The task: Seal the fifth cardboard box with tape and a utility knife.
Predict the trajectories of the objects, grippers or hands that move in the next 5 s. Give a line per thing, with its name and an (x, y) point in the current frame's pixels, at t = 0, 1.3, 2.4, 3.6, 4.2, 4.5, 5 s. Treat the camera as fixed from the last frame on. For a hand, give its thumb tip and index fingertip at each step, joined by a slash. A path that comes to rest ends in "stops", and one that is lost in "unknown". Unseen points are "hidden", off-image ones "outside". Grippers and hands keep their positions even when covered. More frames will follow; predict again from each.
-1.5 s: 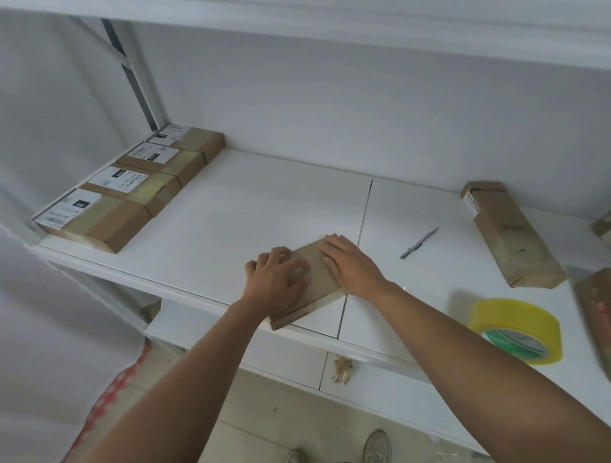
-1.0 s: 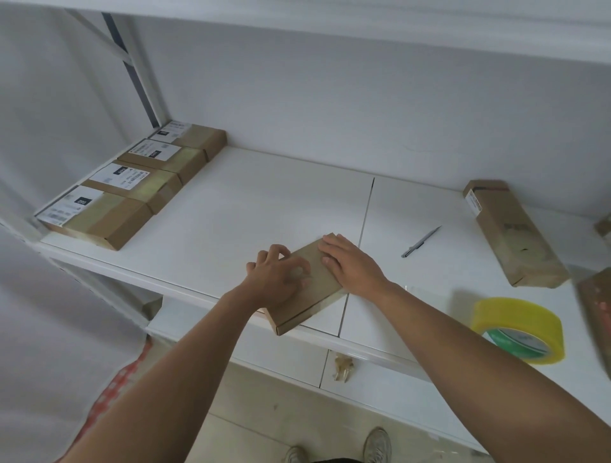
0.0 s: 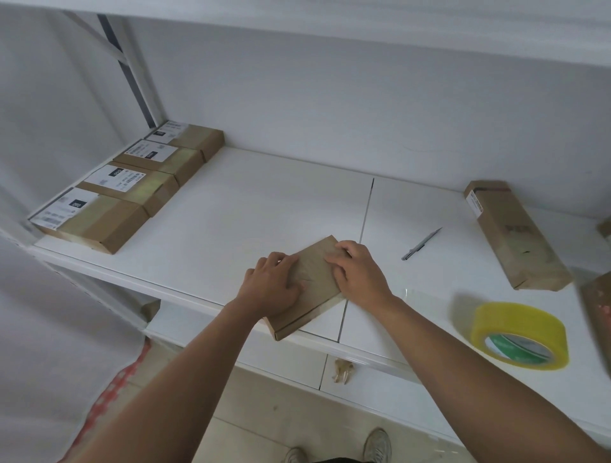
small flat cardboard box: (308, 286) (318, 289) (318, 289) (328, 264) (332, 266) stops
yellow roll of packing tape: (519, 335) (519, 335) (519, 335) (519, 335) (519, 335) (519, 335) (536, 344)
left hand: (305, 279)/(296, 255) (291, 265)/(290, 255) (294, 265)/(293, 261) (307, 282)/(288, 273) (321, 283)/(293, 274) (400, 287)/(406, 273) (410, 298)/(406, 292)
right hand: (337, 267)/(328, 262) (323, 268)/(335, 248) (322, 269)/(333, 249) (321, 278)/(334, 252) (335, 271)/(347, 250) (458, 269)/(472, 274) (486, 300)/(516, 318)

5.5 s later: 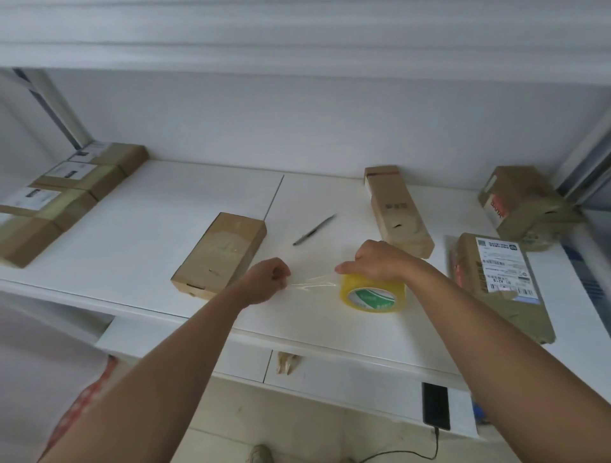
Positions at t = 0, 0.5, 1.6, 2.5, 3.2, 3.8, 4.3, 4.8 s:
yellow roll of packing tape: (373, 289) (383, 290) (399, 293) (366, 288) stops
slim metal utility knife: (314, 230) (314, 230) (314, 230) (314, 230) (319, 230) (333, 204) (322, 231) (308, 243)
left hand: (282, 282)/(286, 278) (298, 268)/(302, 268) (301, 273)/(311, 271) (286, 270)/(287, 270) (270, 283)/(276, 279) (285, 269)/(280, 273) (278, 279)/(280, 276) (274, 276)/(272, 279)
right hand: (336, 266)/(367, 272) (351, 260)/(381, 271) (358, 265)/(382, 272) (350, 263)/(355, 255) (317, 226)/(318, 235) (332, 194)/(324, 199) (320, 226)/(317, 232) (304, 239)/(302, 246)

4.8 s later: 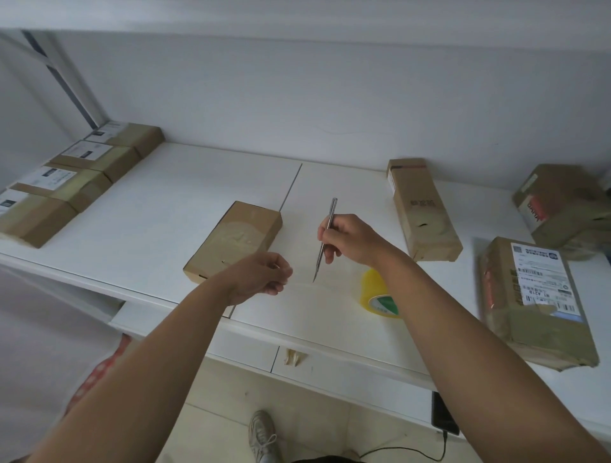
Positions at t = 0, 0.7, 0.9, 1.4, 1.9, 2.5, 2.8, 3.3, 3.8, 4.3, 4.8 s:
slim metal utility knife: (326, 239) (335, 220) (328, 224) (314, 225) stops
short strip of clear tape: hidden (300, 272) (298, 273) (297, 273) (272, 252) (266, 253) (252, 253) (209, 233) (215, 239) (225, 244) (225, 249)
left hand: (289, 273)/(287, 276) (286, 278)/(285, 278) (281, 280)/(283, 279) (286, 278)/(287, 280) (269, 265)/(269, 257) (263, 261)/(257, 257) (245, 259)/(238, 254) (196, 239)/(200, 233) (204, 233)/(203, 235) (208, 240)/(212, 244) (212, 249)/(215, 238)
right hand: (323, 235)/(321, 243) (331, 226)/(324, 224) (338, 237)/(323, 212) (328, 273)/(329, 279) (327, 289)/(322, 292) (294, 234)/(302, 254) (258, 250)/(266, 257) (216, 235)/(224, 243) (225, 240)/(229, 244) (237, 250)/(232, 264) (234, 258)/(236, 269)

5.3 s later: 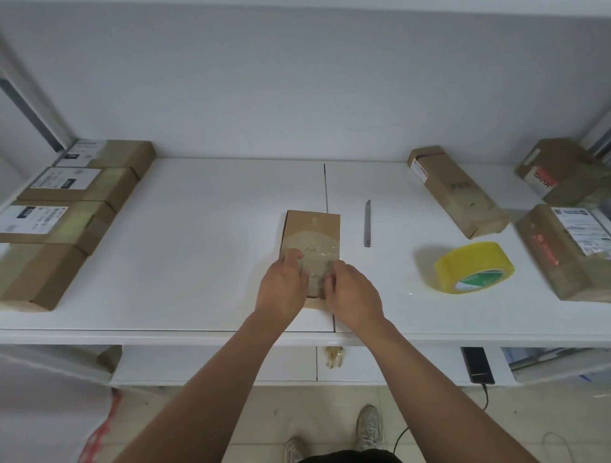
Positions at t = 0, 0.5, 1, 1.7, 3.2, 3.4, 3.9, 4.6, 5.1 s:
small flat cardboard box: (310, 257) (309, 256) (308, 257) (305, 254) (314, 258) (329, 262) stops
left hand: (302, 266)/(298, 253) (308, 287)/(311, 269) (303, 297)/(307, 279) (303, 297)/(301, 273) (343, 304)/(317, 264) (360, 302)/(325, 274) (358, 271)/(324, 250) (411, 282)/(405, 263) (402, 289)/(408, 291)
right hand: (331, 272)/(335, 280) (320, 284)/(318, 268) (322, 294)/(320, 275) (326, 287)/(322, 264) (392, 270)/(393, 272) (431, 256)/(431, 257) (463, 262)/(463, 243) (464, 262)/(466, 252) (462, 266)/(463, 251)

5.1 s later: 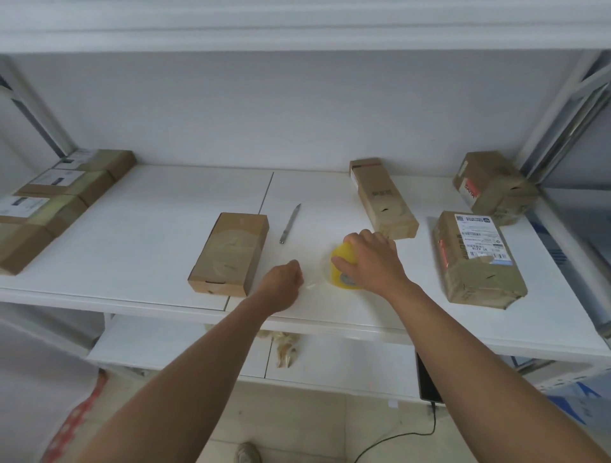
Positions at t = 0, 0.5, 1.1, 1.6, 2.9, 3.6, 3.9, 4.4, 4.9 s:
small flat cardboard box: (229, 254) (229, 254) (229, 254) (228, 251) (229, 252) (230, 253) (216, 243) (193, 249) (180, 253)
yellow roll of packing tape: (353, 264) (329, 258) (275, 250) (273, 265) (271, 267) (279, 267) (260, 246) (188, 218) (180, 217)
left hand: (293, 279)/(296, 281) (260, 256)/(263, 257) (209, 257)/(212, 239) (217, 263)/(217, 246) (221, 285)/(227, 271) (243, 294)/(242, 263) (232, 275)/(222, 253) (202, 256)/(177, 236) (189, 253)/(167, 239)
right hand: (336, 259)/(347, 247) (318, 252)/(334, 243) (255, 239)/(274, 230) (249, 252)/(272, 242) (245, 253)/(269, 246) (274, 273)/(282, 241) (254, 247)/(263, 218) (184, 225)/(191, 185) (178, 240)/(190, 213)

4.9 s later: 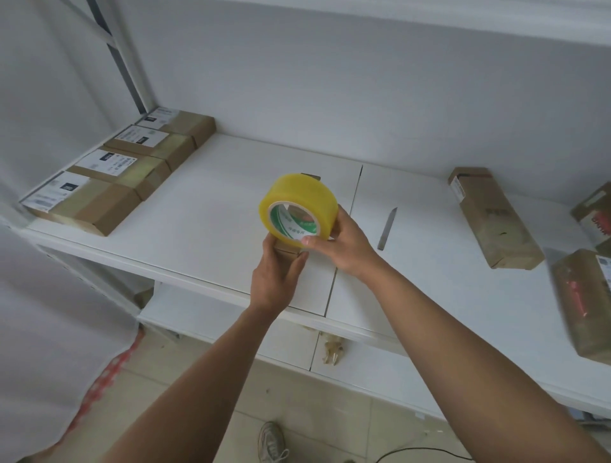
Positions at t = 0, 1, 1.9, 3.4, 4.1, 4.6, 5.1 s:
small flat cardboard box: (289, 248) (303, 213) (272, 229) (466, 286) (472, 283) (464, 280) (467, 280)
yellow roll of packing tape: (298, 210) (333, 235) (259, 218) (436, 283) (481, 286) (490, 290) (487, 288)
left hand: (303, 252)/(277, 231) (304, 259)/(293, 226) (253, 242)/(238, 227) (480, 345)/(415, 288) (479, 333)/(412, 280) (480, 331)/(412, 277) (481, 330)/(429, 264)
right hand: (300, 238)/(312, 208) (338, 257)/(346, 231) (260, 244)/(278, 214) (443, 311)/(455, 282) (492, 317)/(493, 289) (500, 319)/(498, 289) (495, 317)/(498, 291)

